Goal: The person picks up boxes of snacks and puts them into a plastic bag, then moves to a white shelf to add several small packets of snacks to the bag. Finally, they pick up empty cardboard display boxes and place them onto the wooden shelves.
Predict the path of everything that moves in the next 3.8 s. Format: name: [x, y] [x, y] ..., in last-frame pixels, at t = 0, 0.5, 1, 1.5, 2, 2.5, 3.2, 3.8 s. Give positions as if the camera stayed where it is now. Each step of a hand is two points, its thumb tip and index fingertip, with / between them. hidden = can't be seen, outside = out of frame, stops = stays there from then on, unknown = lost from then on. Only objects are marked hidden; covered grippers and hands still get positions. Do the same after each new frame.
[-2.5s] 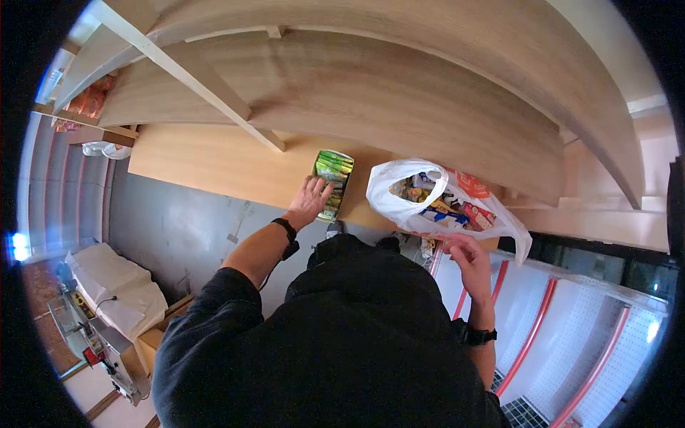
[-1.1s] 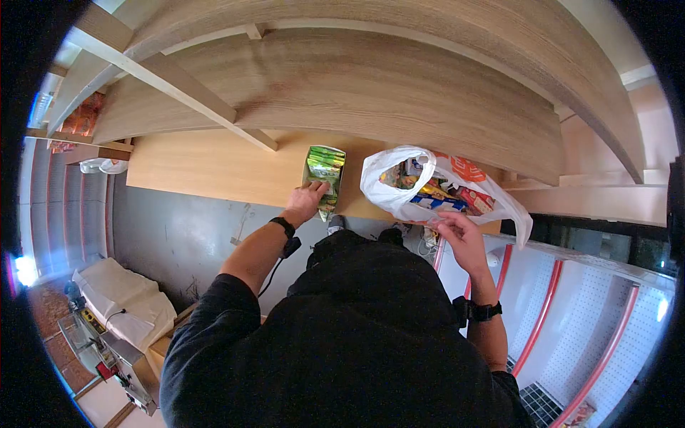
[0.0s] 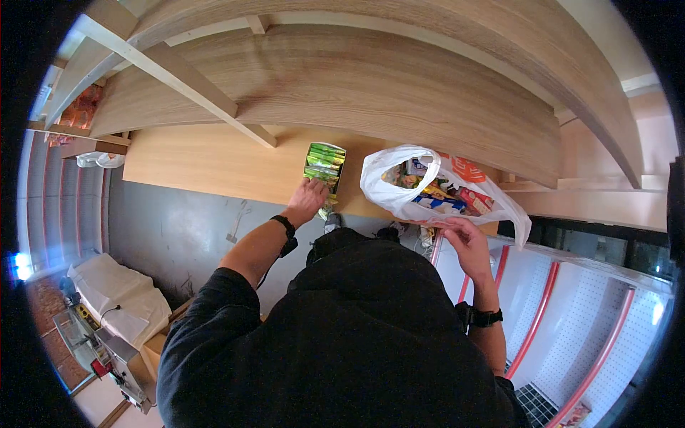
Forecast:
white plastic shopping bag: [437, 190] [437, 191] [444, 193] [465, 199] [476, 202] [479, 198] [450, 192] [450, 193]
bunch of green snack packets: hidden [322, 195] [318, 191] [299, 219] [444, 203] [452, 193] stops
left hand: [319, 199]/[323, 189] [319, 196]/[322, 186] [321, 198]/[324, 193] [345, 234]/[358, 190] [464, 212]/[485, 198] [460, 211]/[465, 173] [318, 182]/[327, 162] [321, 186]/[325, 179]
right hand: [447, 233]/[446, 221] [449, 239]/[449, 227] [460, 234]/[464, 225] [516, 235]/[538, 231] [531, 228]/[528, 226] [535, 225]/[530, 220] [527, 216]/[520, 213] [530, 221]/[524, 218]

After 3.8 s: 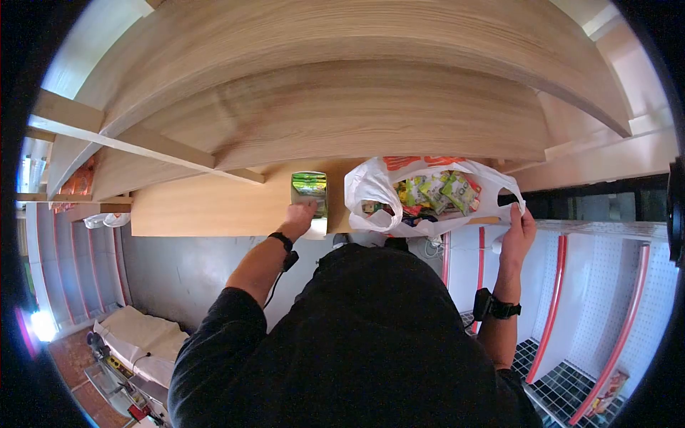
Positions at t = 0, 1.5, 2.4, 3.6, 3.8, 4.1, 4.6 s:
bunch of green snack packets: [310, 197] [439, 209] [439, 209] [439, 209] [439, 209] hidden hidden
bunch of green snack packets: hidden hidden [313, 190] [331, 182] [365, 163] [446, 207] [453, 205]
left hand: [309, 213]/[312, 205] [368, 188]/[350, 180] [306, 197]/[308, 182] [331, 200]/[316, 170] [366, 194]/[348, 149] [416, 220]/[427, 197] [369, 212]/[377, 195]
right hand: [514, 204]/[508, 203] [528, 214]/[521, 217] [524, 215]/[518, 212] [517, 201]/[510, 198] [518, 200]/[512, 195] [520, 205]/[514, 202] [528, 212]/[517, 216]

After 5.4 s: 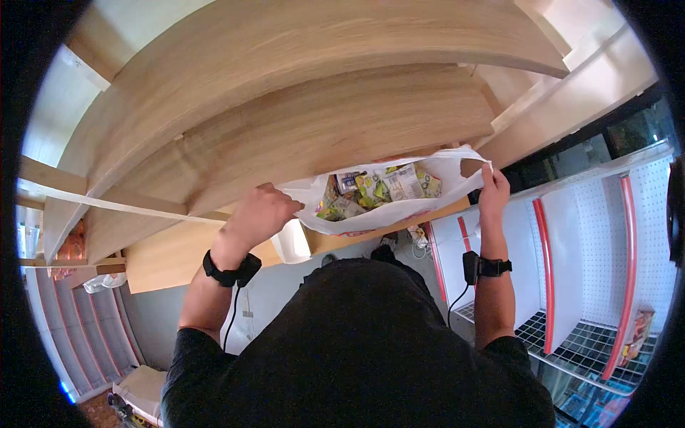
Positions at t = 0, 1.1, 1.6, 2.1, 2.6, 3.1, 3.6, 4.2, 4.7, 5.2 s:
white plastic shopping bag: [380, 193] [374, 198] [373, 195] [375, 198] [376, 199] [378, 200] [378, 201] [391, 202] [414, 212] [409, 206]
left hand: [293, 215]/[292, 211] [292, 214]/[299, 207] [290, 200]/[294, 195] [298, 205]/[297, 190] [307, 212]/[317, 193] [323, 218]/[329, 207] [303, 200]/[305, 193] [296, 198]/[297, 181] [313, 175]/[315, 174] [329, 159]/[330, 160]
right hand: [485, 164]/[477, 171] [464, 174]/[464, 178] [473, 171]/[474, 171] [471, 170]/[474, 172] [462, 170]/[464, 173] [473, 173]/[475, 176] [478, 174]/[479, 175] [552, 251]/[562, 250] [641, 326]/[644, 335] [633, 338]/[634, 356]

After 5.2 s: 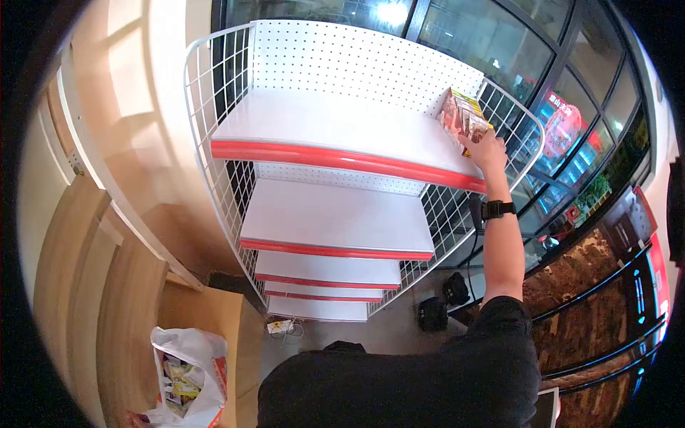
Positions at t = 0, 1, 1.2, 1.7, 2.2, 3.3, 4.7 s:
white plastic shopping bag: [188, 379] [189, 381] [189, 382] [191, 380] [191, 380] [174, 387] [157, 391]
red cardboard display box: [464, 121] [465, 121] [465, 122] [441, 124] [434, 121] [364, 99] [124, 320]
left hand: [132, 415]/[135, 413] [135, 413]/[137, 412] [134, 411]/[137, 411] [132, 405]/[136, 405] [133, 403]/[137, 403] [139, 412]/[141, 413] outside/[156, 427]
right hand: [460, 139]/[490, 134] [460, 145]/[473, 145] [462, 147]/[470, 147] [450, 156]/[459, 156] [436, 147]/[466, 121] [390, 145]/[408, 96] [136, 339]/[114, 302]

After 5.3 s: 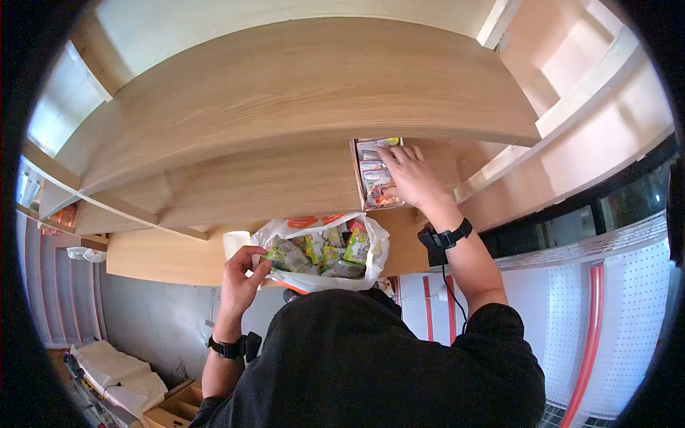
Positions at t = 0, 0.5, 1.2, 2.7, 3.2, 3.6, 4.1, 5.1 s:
white plastic shopping bag: [323, 253] [310, 256] [299, 258] [301, 260] [294, 259] [294, 260] [299, 260] [291, 259]
bunch of orange snack packets: [381, 188] [348, 186] [303, 254] [254, 270] stops
bunch of orange snack packets: hidden hidden [373, 161] [358, 163] [278, 238] [268, 250] stops
bunch of orange and green snack packets: hidden hidden [341, 146] [341, 146] [341, 146] [341, 146] [360, 145] [335, 197]
left hand: [267, 263]/[265, 255] [259, 253]/[257, 246] [250, 258]/[245, 243] [248, 264]/[243, 250] [249, 264]/[245, 248] [242, 268]/[238, 255] stops
right hand: [388, 190]/[381, 151] [390, 189]/[386, 165] [320, 258]/[330, 231] [367, 179]/[362, 154] [279, 251]/[284, 233] [293, 242]/[296, 227] [368, 141]/[372, 124] [342, 213]/[345, 189]

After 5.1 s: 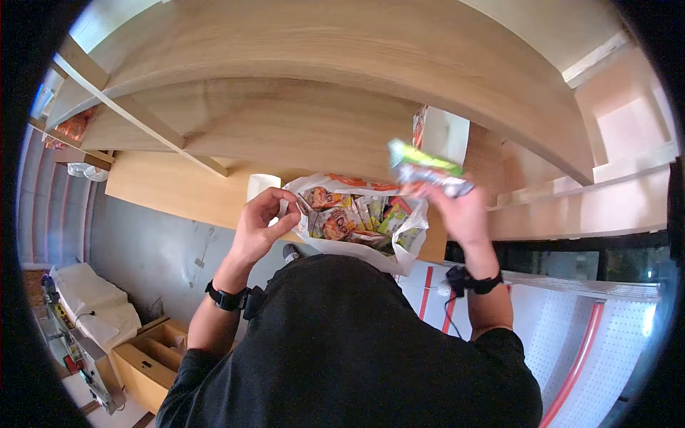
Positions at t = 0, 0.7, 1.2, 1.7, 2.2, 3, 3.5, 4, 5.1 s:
white plastic shopping bag: [356, 221] [359, 219] [365, 224] [368, 224] [370, 301] [191, 388] [100, 331] [64, 280] [105, 189]
bunch of orange and green snack packets: [428, 171] [371, 224] hidden hidden hidden hidden hidden hidden hidden
left hand: [299, 217]/[296, 202] [311, 212]/[309, 197] [325, 222]/[321, 208] [345, 248]/[340, 235] [324, 352]/[317, 332] [182, 414]/[175, 405] [108, 338]/[107, 331] [70, 275]/[71, 271] [109, 191]/[109, 189]
right hand: [422, 189]/[427, 165] [396, 266]/[402, 247] [419, 270]/[421, 269] [401, 258]/[407, 256] [458, 268]/[450, 264] [184, 327]/[190, 332] [90, 328]/[92, 328] [61, 287]/[60, 281] [121, 223]/[124, 226]

